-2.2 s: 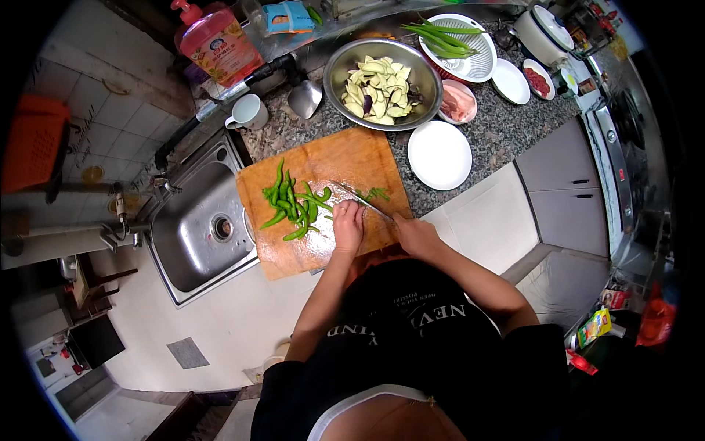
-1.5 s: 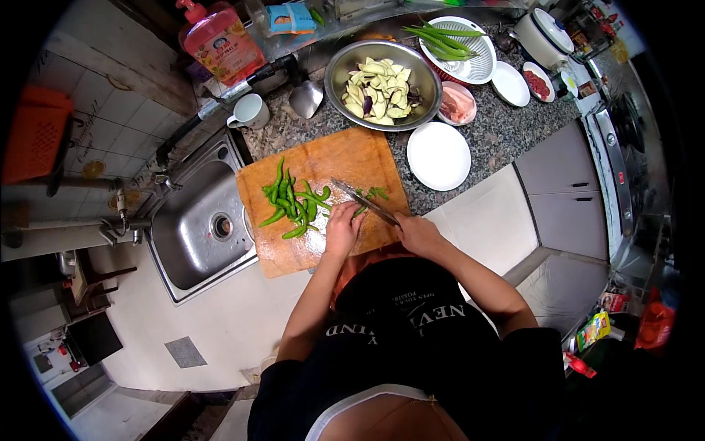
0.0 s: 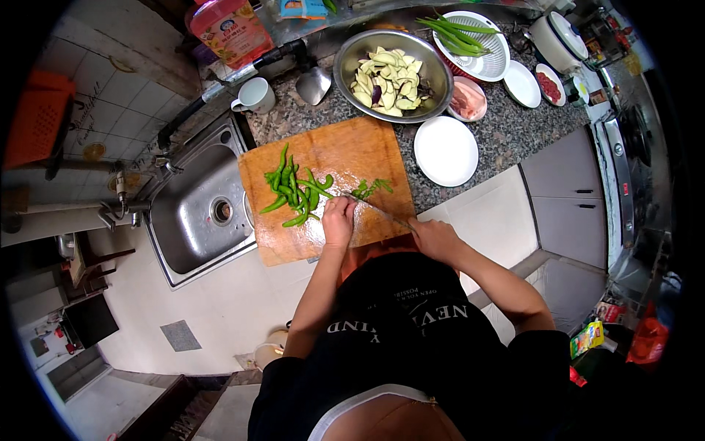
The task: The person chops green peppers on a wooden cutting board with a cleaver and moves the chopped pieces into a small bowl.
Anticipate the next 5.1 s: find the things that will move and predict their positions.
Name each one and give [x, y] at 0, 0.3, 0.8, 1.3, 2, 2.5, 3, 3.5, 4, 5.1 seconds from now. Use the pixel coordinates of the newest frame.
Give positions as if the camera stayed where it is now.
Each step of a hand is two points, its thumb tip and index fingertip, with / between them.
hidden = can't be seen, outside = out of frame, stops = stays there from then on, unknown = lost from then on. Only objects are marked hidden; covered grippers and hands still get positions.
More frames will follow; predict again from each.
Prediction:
steel cleaver: [380, 211] [379, 209] [385, 215] [377, 214] [373, 218] [362, 212] [360, 214] [361, 215] [364, 219] [363, 223]
left hand: [354, 205]/[350, 205] [347, 209]/[347, 206] [351, 208]/[350, 206] [350, 207]/[347, 207] [348, 214]/[345, 213] [347, 217]/[343, 216] [344, 218]/[341, 218] [342, 216]/[339, 216] [340, 215]/[337, 215] [318, 184]/[327, 171]
right hand: [417, 233]/[415, 227] [415, 232]/[413, 227] [421, 234]/[417, 227] [419, 237]/[415, 230] [416, 238]/[412, 234] [404, 230]/[399, 225] [397, 232]/[395, 227] [401, 233]/[399, 229] [405, 236]/[402, 232] [404, 241]/[403, 236]

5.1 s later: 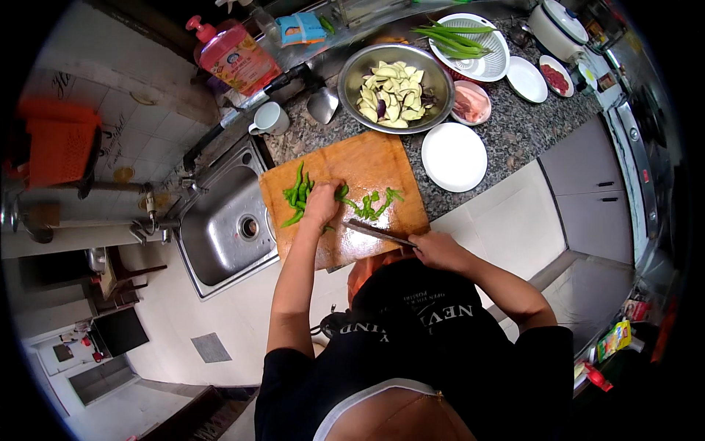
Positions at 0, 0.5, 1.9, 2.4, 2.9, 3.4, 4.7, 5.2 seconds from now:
steel cleaver: [377, 233] [390, 202] [377, 214] stops
small bunch of green peppers: [342, 193] [362, 204] hidden hidden [369, 212] hidden [359, 222] hidden
left hand: [334, 198]/[341, 185] [359, 210]/[353, 200] [372, 219]/[368, 219] [370, 221]/[367, 221] [365, 221]/[362, 222] [363, 222]/[359, 224] [366, 225]/[356, 219] [364, 222]/[362, 223]
right hand: [417, 248]/[416, 243] [421, 225]/[421, 219] [418, 234]/[419, 231] [418, 238]/[418, 234] [417, 237]/[417, 235] [413, 239]/[413, 237] [417, 247]/[418, 242] [417, 240]/[416, 237]

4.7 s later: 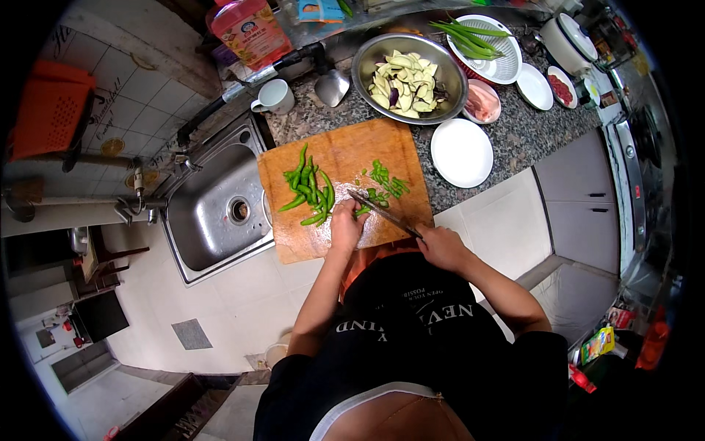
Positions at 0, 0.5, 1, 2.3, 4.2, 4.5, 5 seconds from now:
steel cleaver: [384, 213] [379, 209] [372, 204] [372, 213] [397, 194] stops
left hand: [367, 214]/[358, 208] [366, 211]/[363, 211] [367, 213]/[364, 213] [356, 221]/[356, 219] [321, 204]/[311, 197] [329, 207]/[315, 201] [335, 221]/[330, 210]
right hand: [421, 240]/[422, 234] [420, 232]/[419, 229] [412, 226]/[410, 224] [412, 228]/[410, 224] [429, 224]/[430, 215] stops

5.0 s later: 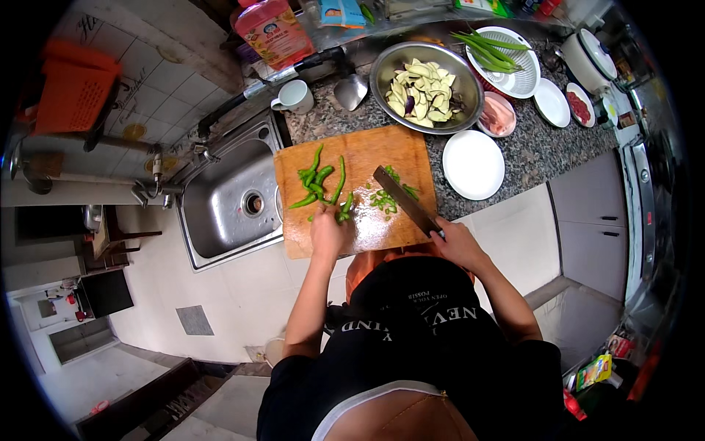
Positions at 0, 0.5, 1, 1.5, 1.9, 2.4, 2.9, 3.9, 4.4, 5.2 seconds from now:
steel cleaver: [405, 201] [394, 214] stops
handful of green peppers: [346, 207] [361, 218] [367, 209] [367, 212] [373, 208] stops
left hand: [343, 222]/[340, 211] [362, 229]/[355, 218] [365, 223]/[367, 218] [364, 221]/[362, 217] [372, 217]/[370, 211] [368, 216]/[365, 217] [373, 212]/[370, 213] [372, 216]/[368, 216] [376, 212]/[371, 212] [372, 217]/[369, 216]
right hand: [433, 234]/[436, 226] [425, 242]/[428, 235] [424, 242]/[426, 237] [424, 242]/[425, 238] [428, 238]/[429, 233] [421, 242]/[422, 237] [416, 235]/[417, 230] [421, 234]/[423, 230] [420, 233]/[423, 230] [423, 239]/[423, 235]

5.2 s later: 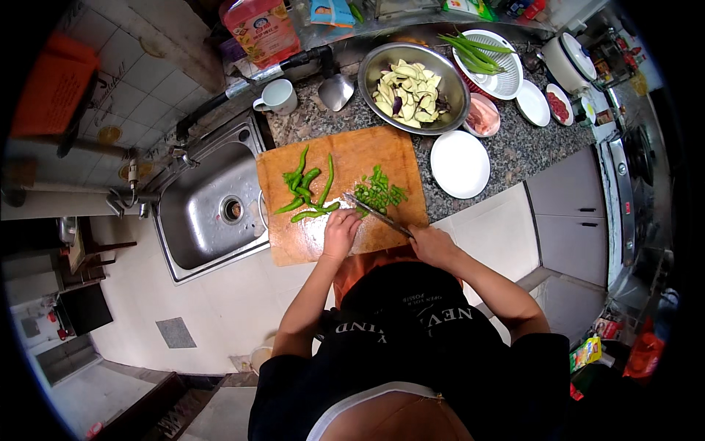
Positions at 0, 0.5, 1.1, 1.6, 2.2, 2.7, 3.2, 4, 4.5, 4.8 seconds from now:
steel cleaver: [379, 215] [378, 211] [374, 213] [361, 200] [367, 200] [360, 198] [362, 200] [360, 205] [362, 193] [370, 195]
left hand: [360, 220]/[357, 219] [361, 214]/[358, 213] [361, 212]/[358, 211] [354, 216]/[352, 215] [355, 212]/[352, 213] [353, 213]/[349, 214] [351, 212]/[349, 212] [351, 211]/[348, 212] [307, 224]/[306, 217] [302, 229]/[300, 219]
right hand: [413, 239]/[413, 235] [411, 239]/[412, 232] [408, 239]/[408, 232] [393, 227]/[394, 222] [399, 228]/[399, 222] [392, 226]/[393, 221] [392, 229]/[395, 222] [392, 231]/[393, 224] [389, 224]/[391, 216] [392, 232]/[396, 227]

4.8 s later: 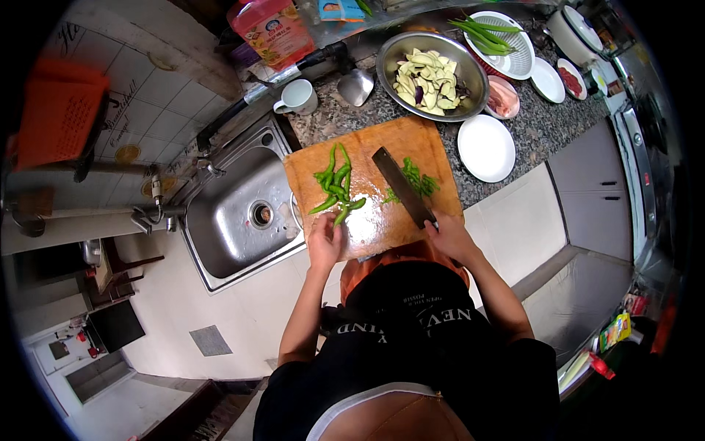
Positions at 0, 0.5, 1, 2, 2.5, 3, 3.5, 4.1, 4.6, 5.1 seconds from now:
steel cleaver: [402, 186] [403, 191] [406, 192] [404, 196] [398, 202] [400, 203] [393, 202] [397, 194] [382, 187] [378, 180]
pair of green peppers: [348, 209] [361, 215] [372, 219] [389, 203] [387, 203] [385, 201] [384, 202] [381, 205] [383, 204] [387, 198]
left hand: [336, 227]/[334, 217] [362, 225]/[356, 211] [367, 226]/[364, 216] [390, 214]/[384, 202] [387, 213]/[381, 206] [388, 209]/[383, 204] [389, 208]/[382, 204] [384, 210]/[379, 200] [382, 210]/[379, 203] [384, 205]/[380, 201]
right hand: [427, 222]/[431, 216] [426, 226]/[431, 218] [429, 228]/[433, 219] [428, 227]/[431, 221] [426, 230]/[426, 225] [429, 232]/[430, 226] [420, 231]/[423, 225] [420, 230]/[424, 223] [409, 223]/[411, 213] [409, 217]/[408, 208]

